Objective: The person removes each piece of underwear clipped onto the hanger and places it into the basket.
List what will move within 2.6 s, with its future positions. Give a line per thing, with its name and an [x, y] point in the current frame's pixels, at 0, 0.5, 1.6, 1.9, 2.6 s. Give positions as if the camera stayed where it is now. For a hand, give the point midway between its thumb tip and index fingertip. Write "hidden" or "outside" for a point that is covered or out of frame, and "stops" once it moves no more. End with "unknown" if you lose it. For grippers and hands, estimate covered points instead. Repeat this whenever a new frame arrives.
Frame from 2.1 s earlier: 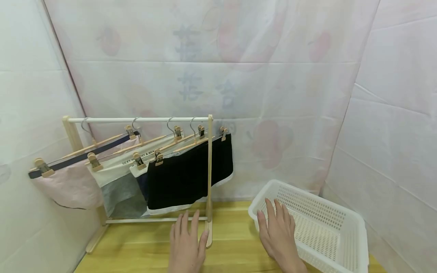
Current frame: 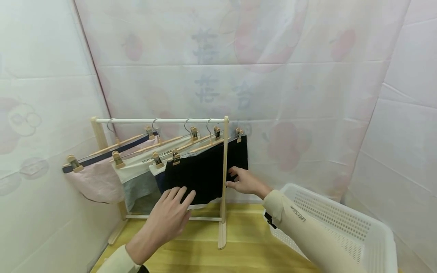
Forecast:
black underwear with white trim: [203, 173] [203, 173] [203, 173] [203, 173] [216, 172]
left hand: [195, 204] [205, 178] [214, 152] [214, 148] [210, 146]

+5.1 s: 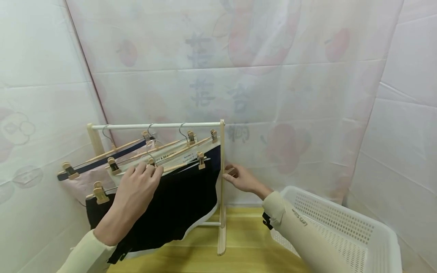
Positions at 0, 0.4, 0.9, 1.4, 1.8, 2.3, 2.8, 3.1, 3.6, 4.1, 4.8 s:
black underwear with white trim: [167, 206] [170, 219] [184, 226] [198, 230] [207, 232] [216, 233] [221, 237] [224, 239] [227, 243] [228, 245] [213, 254]
wooden clip hanger: [156, 174] [162, 186] [179, 194] [192, 200] [201, 202] [209, 203] [215, 207] [218, 209] [223, 209] stops
left hand: [155, 176] [162, 188] [180, 196] [194, 202] [202, 203] [212, 206] [217, 210] [219, 212] [225, 213] [229, 213] [228, 207]
right hand: [226, 174] [235, 171] [235, 177] [239, 189] [248, 195] [260, 202] [266, 209] [269, 212] [275, 213] [279, 212] [278, 209]

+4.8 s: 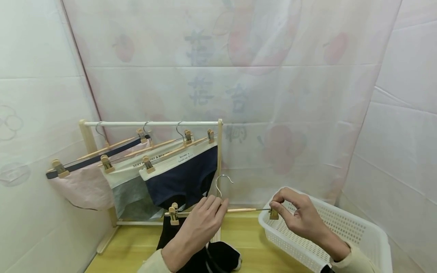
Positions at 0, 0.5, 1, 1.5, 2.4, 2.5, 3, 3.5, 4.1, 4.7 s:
black underwear with white trim: [210, 256] [209, 255] [208, 255] [208, 255] [207, 254] [207, 253] [200, 248] [202, 249] [201, 245] [206, 253]
wooden clip hanger: [223, 211] [221, 210] [220, 209] [223, 211] [228, 214] [229, 213] [238, 208] [241, 208] [242, 208] [244, 204]
left hand: [227, 207] [224, 210] [223, 211] [223, 216] [227, 217] [225, 213] [200, 202] stops
right hand: [277, 210] [273, 208] [262, 200] [237, 210] [232, 220] [234, 218] [243, 213] [245, 213] [247, 212] [248, 209]

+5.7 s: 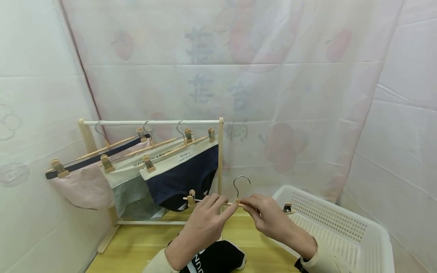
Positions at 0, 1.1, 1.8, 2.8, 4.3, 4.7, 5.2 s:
black underwear with white trim: [214, 258] [214, 258] [214, 258] [199, 259] [193, 260] [199, 256] [210, 250]
wooden clip hanger: [238, 204] [227, 209] [215, 206] [212, 205] [212, 205] [211, 205] [207, 203]
left hand: [233, 211] [229, 212] [218, 208] [216, 208] [216, 207] [215, 206] [212, 205]
right hand: [244, 209] [239, 215] [218, 262] [209, 263] [200, 262] [201, 251] [216, 250]

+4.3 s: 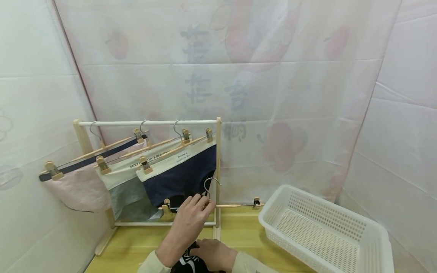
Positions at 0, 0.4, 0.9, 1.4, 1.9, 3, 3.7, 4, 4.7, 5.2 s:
black underwear with white trim: [190, 262] [195, 259] [206, 253] [227, 252] [256, 249] [305, 233] [329, 233] [339, 239] [337, 244] [333, 247]
right hand: [198, 264] [199, 252] [214, 252] [238, 248] [271, 240] [324, 223] [347, 220] [355, 228] [357, 248] [355, 259]

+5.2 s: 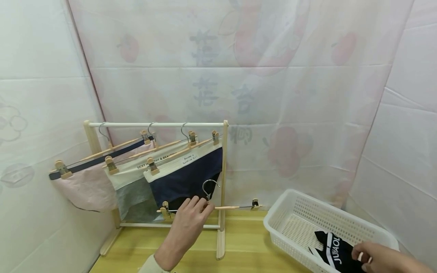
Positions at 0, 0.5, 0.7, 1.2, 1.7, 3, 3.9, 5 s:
wooden clip hanger: [208, 209] [206, 208] [204, 208] [198, 209] [190, 210] hidden [170, 200] [174, 168]
left hand: [212, 211] [210, 210] [208, 210] [201, 211] [191, 212] unknown
right hand: [364, 269] [350, 241] [340, 228] [309, 201] [278, 188] [229, 163] [225, 165] [225, 168]

